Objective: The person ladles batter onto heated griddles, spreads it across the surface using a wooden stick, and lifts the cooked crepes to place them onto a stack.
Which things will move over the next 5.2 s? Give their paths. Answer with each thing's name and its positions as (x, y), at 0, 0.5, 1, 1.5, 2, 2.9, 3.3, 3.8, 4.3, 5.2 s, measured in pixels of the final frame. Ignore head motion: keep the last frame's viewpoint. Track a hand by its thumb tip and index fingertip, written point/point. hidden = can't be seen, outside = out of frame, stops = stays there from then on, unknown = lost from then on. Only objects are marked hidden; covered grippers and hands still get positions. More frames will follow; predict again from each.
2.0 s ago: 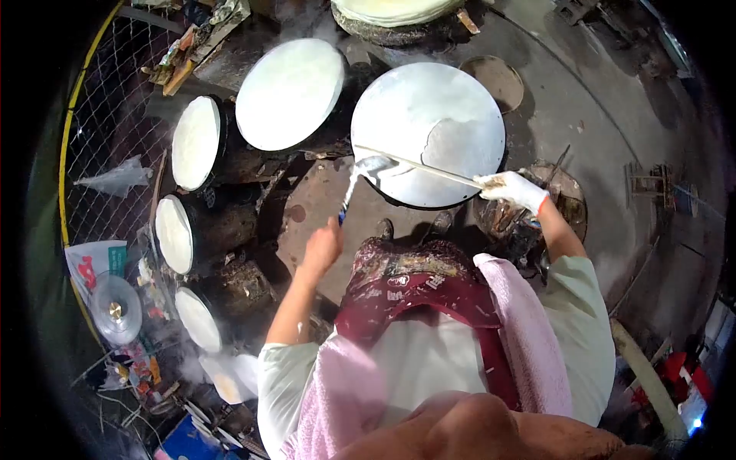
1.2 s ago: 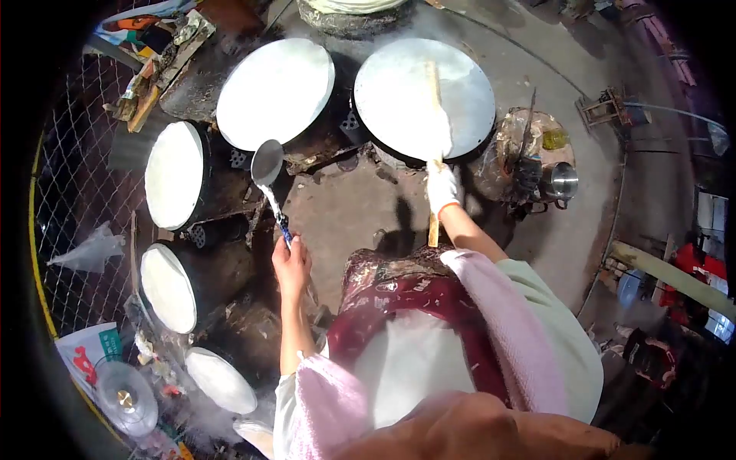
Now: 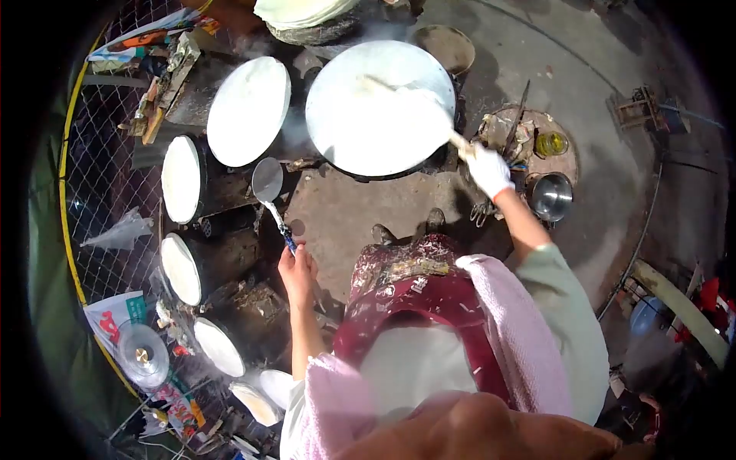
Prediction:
metal ladle with blue handle: (274, 210) (279, 203) (288, 185) (352, 79) (345, 131) (251, 136) (213, 165) (168, 222) (139, 259) (136, 255)
long wooden spreading stick: (428, 120) (416, 89) (457, 100) (435, 120) (421, 131) (228, 271) (215, 263) (189, 180) (178, 165) (143, 159)
left hand: (300, 244)/(306, 243) (305, 239)/(309, 238) (312, 221)/(317, 221) (361, 100)/(365, 104) (355, 147)/(359, 150) (255, 135)/(263, 134) (219, 163)/(223, 165) (175, 224)/(178, 227) (151, 270)/(155, 269) (141, 268)/(141, 263)
right hand: (460, 152)/(472, 155) (461, 110)/(468, 95) (465, 151)/(466, 141) (473, 169)/(471, 163) (428, 187)/(425, 184) (327, 276)/(308, 255) (283, 267)/(267, 256) (234, 226)/(231, 204) (204, 185)/(208, 174) (162, 159)/(160, 150)

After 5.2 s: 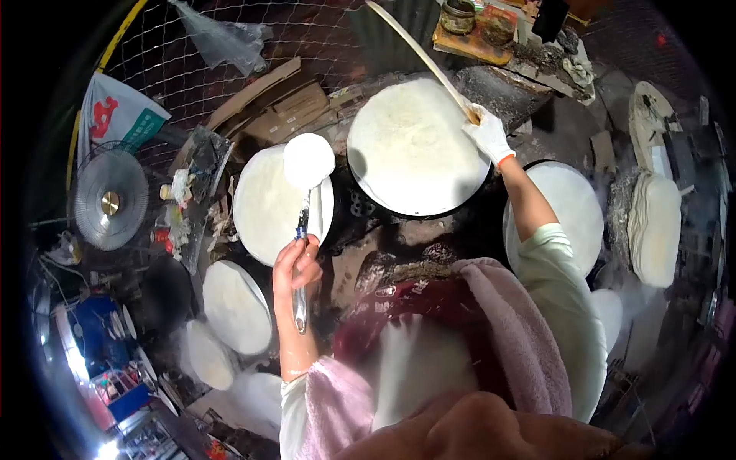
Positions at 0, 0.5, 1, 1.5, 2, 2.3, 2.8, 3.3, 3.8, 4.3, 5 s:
metal ladle with blue handle: (305, 205) (296, 168) (399, 152) (450, 162) (445, 147) (449, 134) (336, 81) (316, 168) (294, 184) (303, 200) (310, 216)
long wooden spreading stick: (435, 67) (585, 117) hidden (648, 195) (647, 180) (550, 162) (461, 151) (423, 140) (430, 141) (440, 117) (422, 144)
thin round crepe: (416, 145) (471, 142) (687, 256) (665, 233) (664, 232) stops
left hand: (297, 241)/(311, 239) (281, 196)/(297, 197) (370, 176)/(388, 179) (426, 184)/(444, 188) (436, 169)/(444, 182) (441, 163)/(436, 159) (355, 125)/(349, 115) (319, 201)/(321, 206) (303, 217)/(306, 218) (316, 231)/(317, 235) (323, 243)/(321, 248)
right hand: (465, 123)/(470, 106) (564, 148)/(563, 131) (728, 248)/(729, 233) (655, 234)/(659, 222) (646, 222)/(656, 209) (558, 215)/(562, 208) (456, 202)/(464, 193) (426, 186)/(433, 183) (454, 186)/(459, 178) (471, 165)/(469, 159) (476, 158)/(473, 151)

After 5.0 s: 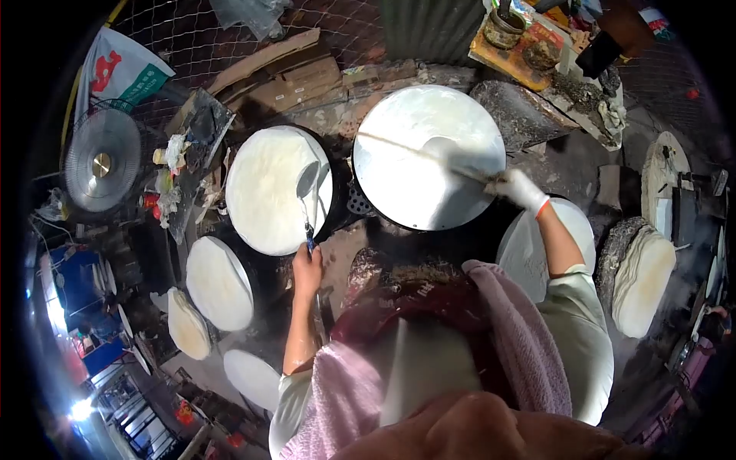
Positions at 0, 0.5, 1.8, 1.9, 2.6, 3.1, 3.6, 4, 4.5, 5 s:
metal ladle with blue handle: (306, 215) (339, 158) (262, 249) (262, 252) (298, 261) (314, 264) (308, 262) (335, 243) (346, 208) (400, 181)
long wooden spreading stick: (435, 159) (445, 138) (411, 217) (386, 207) (448, 209) (464, 192) (442, 122) (479, 203) (472, 183) (433, 215)
left hand: (315, 245)/(313, 249) (338, 196)/(330, 197) (272, 280)/(273, 281) (274, 283)/(276, 283) (311, 292)/(312, 294) (327, 293)/(328, 294) (322, 296)/(323, 297) (348, 282)/(348, 282) (354, 244)/(354, 248) (403, 199)/(401, 208)
right hand: (487, 186)/(485, 176) (497, 181)/(491, 170) (402, 235)/(400, 239) (395, 240)/(404, 243) (449, 250)/(453, 243) (481, 241)/(487, 228) (476, 184)/(475, 167) (482, 242)/(480, 235) (479, 235)/(479, 229) (428, 266)/(434, 254)

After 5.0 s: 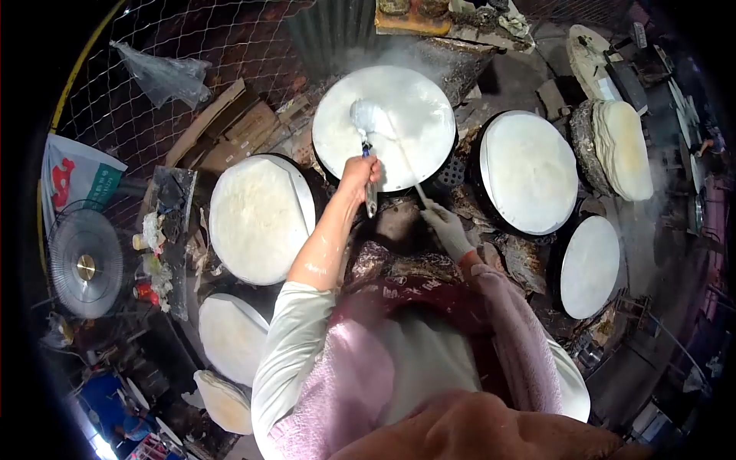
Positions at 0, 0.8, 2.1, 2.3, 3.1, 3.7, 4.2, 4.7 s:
metal ladle with blue handle: (365, 141) (356, 177) (214, 333) (220, 306) (384, 322) (382, 431) (375, 454) (363, 437)
long wooden spreading stick: (408, 167) (420, 175) (239, 166) (401, 85) (618, 133) (572, 136) (364, 399) (378, 411)
thin round crepe: (258, 219) (258, 219) (250, 227) (370, 204) (635, 152) (625, 152) stops
left hand: (375, 156)/(376, 164) (351, 192)/(361, 190) (221, 350)/(228, 344) (225, 328)/(234, 326) (385, 351)/(399, 337) (395, 436)/(402, 435) (391, 455)/(392, 454) (376, 439)/(379, 438)
right hand: (427, 213)/(427, 203) (437, 191)/(431, 182) (249, 220)/(259, 189) (416, 187)/(427, 159) (636, 165)/(635, 153) (587, 189)/(592, 176) (415, 393)/(397, 392) (416, 410)/(401, 406)

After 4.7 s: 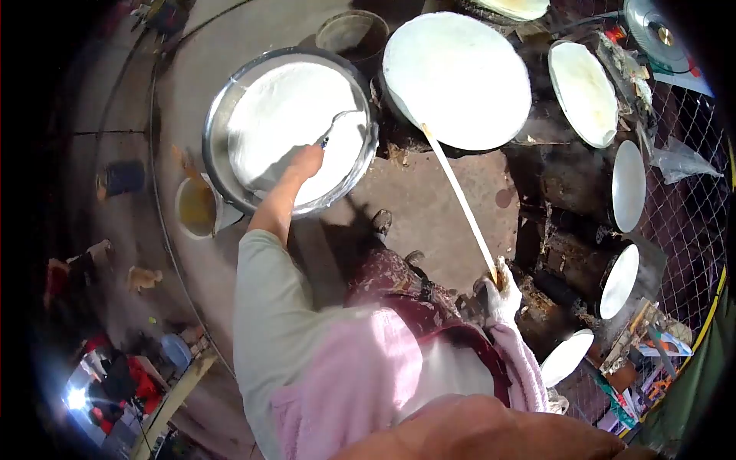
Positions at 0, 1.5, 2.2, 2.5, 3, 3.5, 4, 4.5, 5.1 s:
metal ladle with blue handle: (329, 130) (270, 123) (655, 263) (668, 232) (654, 178) (648, 147) (651, 139) (667, 150) (640, 153)
long wooden spreading stick: (465, 207) (526, 231) (600, 294) (646, 259) (635, 218) (642, 202) (643, 207) (646, 206) (641, 192)
left hand: (323, 152)/(317, 156) (291, 176)/(312, 185) (651, 255)/(651, 270) (665, 234)/(659, 239) (644, 186)/(644, 180) (640, 158)/(636, 156) (645, 158)/(642, 160) (662, 173)/(659, 172) (637, 172)/(633, 171)
right hand: (489, 280)/(502, 261) (508, 292)/(522, 278) (575, 320)/(578, 317) (627, 281)/(627, 281) (626, 231)/(622, 230) (633, 223)/(630, 224) (635, 234)/(634, 231) (638, 231)/(636, 228) (641, 227)/(636, 221)

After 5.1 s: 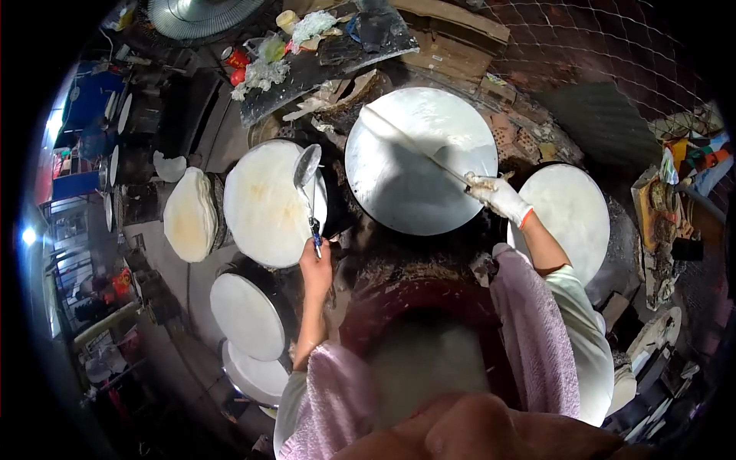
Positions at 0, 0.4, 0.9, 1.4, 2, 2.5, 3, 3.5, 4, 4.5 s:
metal ladle with blue handle: (312, 207) (315, 218) (321, 182) (353, 216) (281, 218) (279, 243) (313, 258) (328, 250) (344, 245) (426, 155)
long wooden spreading stick: (428, 155) (420, 160) (428, 172) (424, 195) (351, 197) (376, 210) (434, 204) (461, 172) (493, 203) (467, 198)
left hand: (324, 240)/(323, 243) (329, 252)/(325, 252) (329, 213)/(323, 216) (340, 259)/(334, 255) (287, 259)/(286, 259) (288, 277)/(289, 279) (326, 292)/(326, 292) (341, 286)/(340, 285) (354, 285)/(352, 283) (422, 181)/(418, 189)
right hand: (474, 192)/(470, 185) (481, 190)/(475, 183) (495, 186)/(483, 174) (489, 212)/(480, 202) (350, 227)/(352, 227) (386, 251)/(394, 252) (451, 252)/(460, 254) (483, 221)/(500, 208) (480, 255)/(496, 240) (473, 259)/(477, 249)

